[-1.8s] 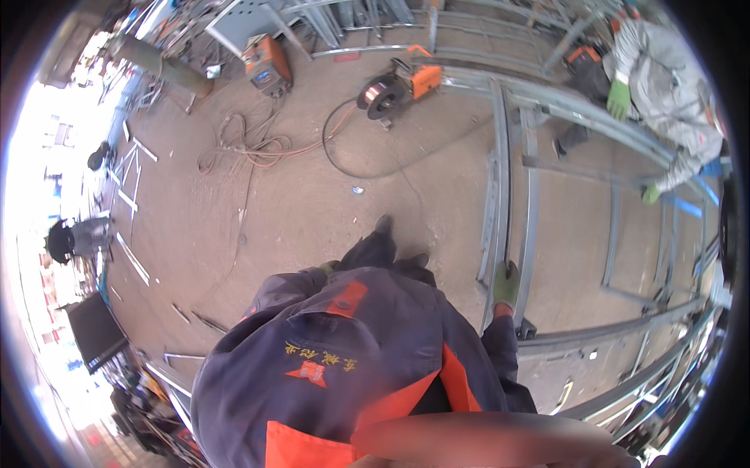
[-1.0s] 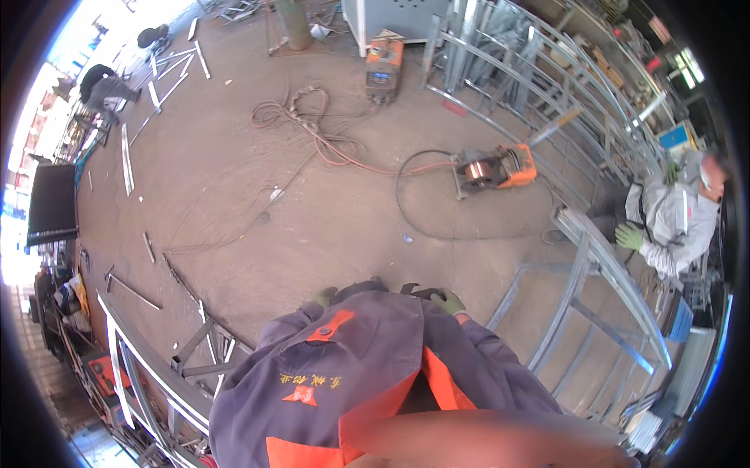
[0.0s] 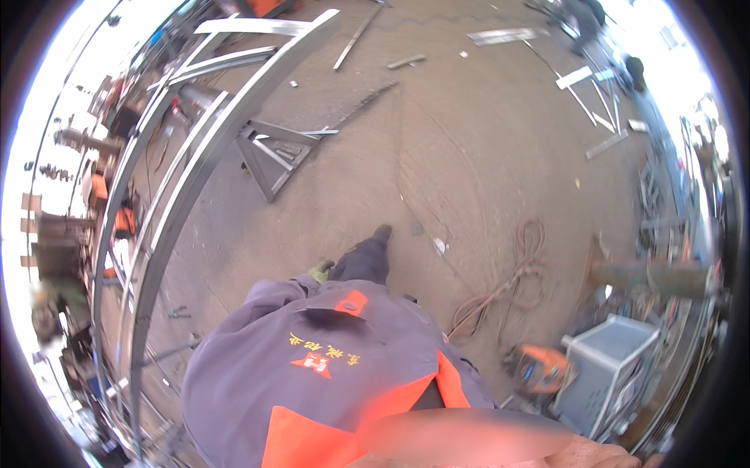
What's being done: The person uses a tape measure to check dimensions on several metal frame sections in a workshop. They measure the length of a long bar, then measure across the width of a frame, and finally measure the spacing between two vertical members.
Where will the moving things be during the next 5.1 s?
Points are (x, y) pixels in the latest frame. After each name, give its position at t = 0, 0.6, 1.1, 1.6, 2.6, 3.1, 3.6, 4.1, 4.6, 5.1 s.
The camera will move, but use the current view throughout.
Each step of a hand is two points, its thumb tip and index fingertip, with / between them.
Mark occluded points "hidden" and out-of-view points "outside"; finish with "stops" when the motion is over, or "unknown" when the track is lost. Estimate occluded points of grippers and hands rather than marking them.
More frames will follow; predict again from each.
left hand: (338, 273)/(335, 264) (343, 186)/(340, 183) (362, 86)/(361, 93) (375, 11)/(373, 20) outside (233, 3)/(236, 5) (194, 28)/(194, 33) (177, 59)/(179, 63) (184, 58)/(189, 60) (183, 50)/(189, 51)
right hand: (436, 340)/(438, 342) (450, 157)/(457, 165) (434, 74)/(439, 81) (460, 45)/(464, 53) outside outside (212, 27)/(212, 29) (174, 50)/(175, 52) (139, 82)/(140, 81) (141, 87)/(142, 84)

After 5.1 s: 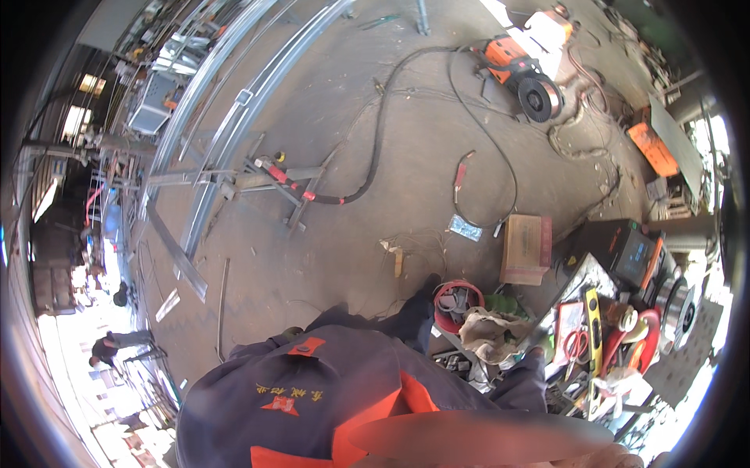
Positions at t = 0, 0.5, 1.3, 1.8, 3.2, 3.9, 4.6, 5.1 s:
green and black tape measure: hidden (415, 319) (203, 362) (159, 332) (124, 203) (140, 138) (167, 65) (190, 31)
left hand: (309, 329)/(307, 327) (309, 349)/(308, 345) (199, 367)/(205, 361) (150, 344)/(152, 340) (122, 210)/(128, 203) (139, 144)/(142, 146) (167, 69)/(170, 71) (188, 36)/(191, 38)
right hand: (536, 332)/(541, 343) (407, 289)/(409, 280) (203, 372)/(205, 364) (163, 334)/(169, 330) (122, 206)/(123, 205) (139, 132)/(141, 132) (167, 59)/(169, 59) (192, 22)/(193, 23)

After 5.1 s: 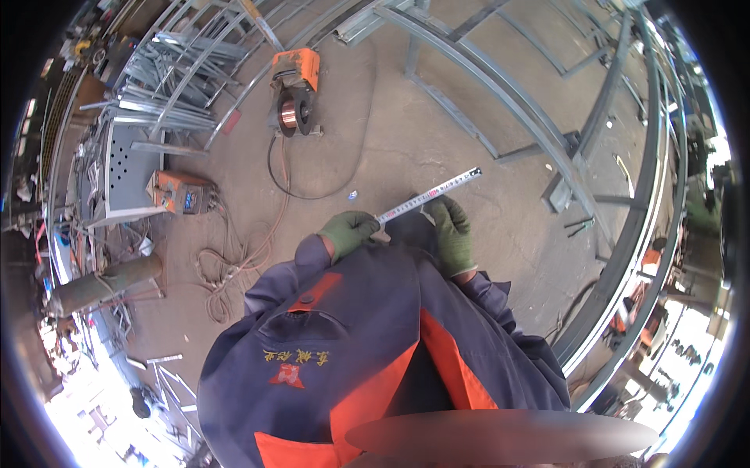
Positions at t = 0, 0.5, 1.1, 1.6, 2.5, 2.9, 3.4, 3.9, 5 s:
green and black tape measure: (393, 214) (313, 108) (289, 89) (291, 73) (288, 77) (286, 77) (283, 74) (285, 73) (231, 118)
left hand: (375, 228)/(378, 229) (304, 119)/(305, 124) (281, 92)/(278, 102) (283, 91)/(279, 102) (283, 91)/(279, 102) (283, 87)/(279, 97) (280, 79)/(278, 87) (281, 80)/(279, 86) (227, 117)/(237, 121)
right hand: (436, 207)/(427, 201) (448, 88)/(440, 86) (359, 17)/(358, 15) (337, 27)/(339, 29) (335, 29)/(342, 31) (335, 30)/(340, 32) (336, 30)/(342, 32) (337, 31)/(342, 34) (339, 26)/(347, 28)

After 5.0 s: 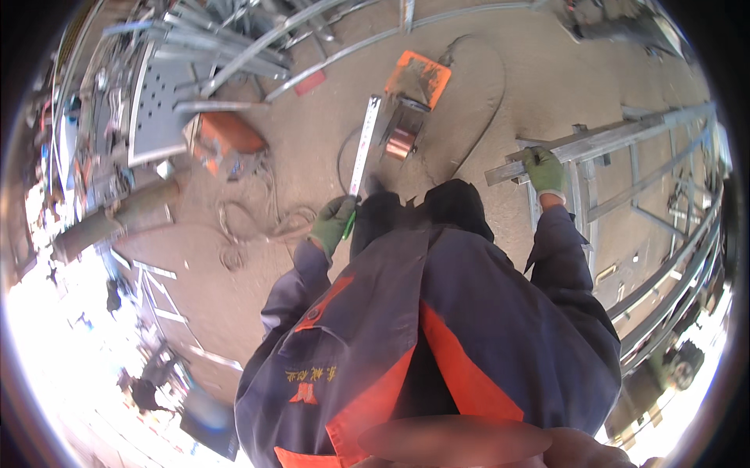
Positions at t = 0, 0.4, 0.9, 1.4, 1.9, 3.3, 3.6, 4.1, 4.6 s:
green and black tape measure: (353, 199) (352, 164) (379, 57) (455, 13) (586, 29) (661, 111) stops
left hand: (350, 200)/(357, 202) (350, 161)/(357, 165) (375, 55)/(381, 64) (435, 9)/(436, 15) (557, 14)/(549, 15) (669, 112)/(666, 110) stops
right hand: (526, 150)/(530, 151) (526, 151)/(526, 158) (526, 157)/(527, 164) (541, 66)/(544, 68) (624, 58)/(618, 52) (646, 115)/(641, 126) (645, 117)/(641, 126) (643, 118)/(640, 128) (640, 116)/(635, 124)

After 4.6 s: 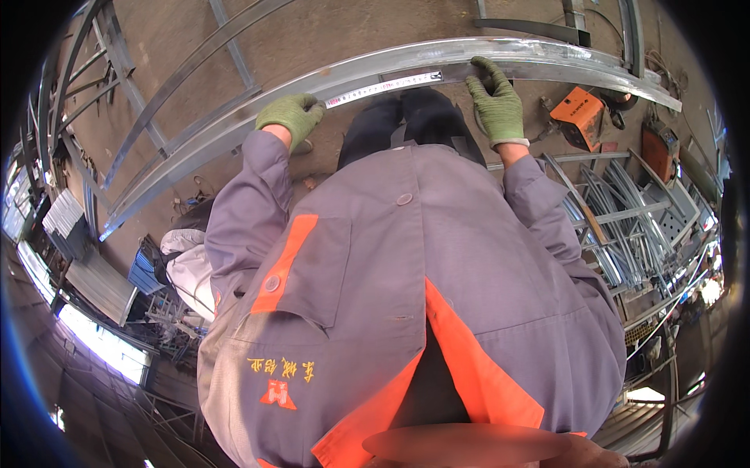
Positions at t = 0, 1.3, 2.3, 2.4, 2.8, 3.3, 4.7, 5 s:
green and black tape measure: (334, 102) (431, 153) (603, 207) (617, 200) (662, 184) (693, 164) hidden hidden
left hand: (321, 108)/(314, 107) (416, 150)/(409, 134) (617, 207)/(614, 189) (632, 198)/(626, 184) (673, 183)/(663, 175) (699, 162)/(690, 155) unknown
right hand: (469, 82)/(474, 65) (440, 171)/(436, 140) (605, 215)/(603, 198) (618, 210)/(617, 194) (663, 192)/(663, 178) (693, 169)/(693, 157) unknown

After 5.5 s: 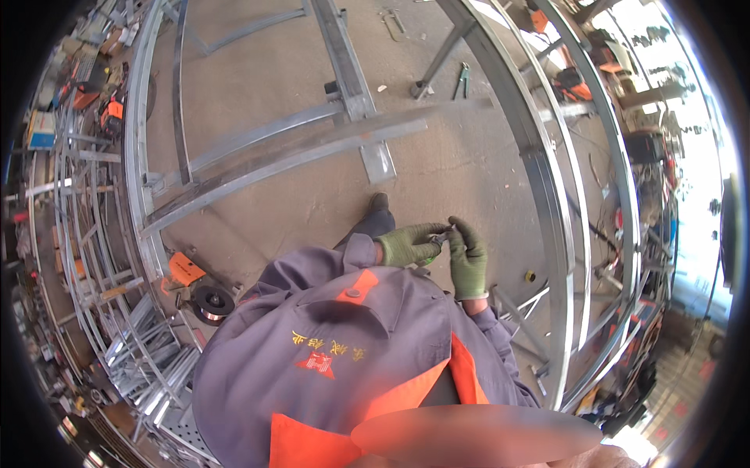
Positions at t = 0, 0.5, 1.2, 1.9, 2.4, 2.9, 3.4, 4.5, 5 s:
green and black tape measure: (438, 239) (390, 122) (365, 121) (368, 118) (370, 122) (365, 97) (386, 46) (361, 29) (367, 19)
long grey metal bar: (337, 49) (337, 49) (337, 49) (337, 49) (337, 49) (337, 49) (329, 14) (342, 14) outside
left hand: (439, 249)/(446, 233) (389, 149)/(392, 143) (367, 138)/(364, 149) (369, 133)/(366, 142) (373, 136)/(370, 147) (375, 102)/(364, 114) (353, 71)/(320, 68) (349, 139)/(334, 137) (335, 26)/(324, 29)
right hand: (452, 230)/(453, 216) (409, 62)/(404, 60) (355, 77)/(355, 78) (357, 74)/(355, 74) (359, 78)/(356, 77) (359, 68)/(356, 68) (383, 35)/(374, 47) (336, 5)/(330, 16) outside

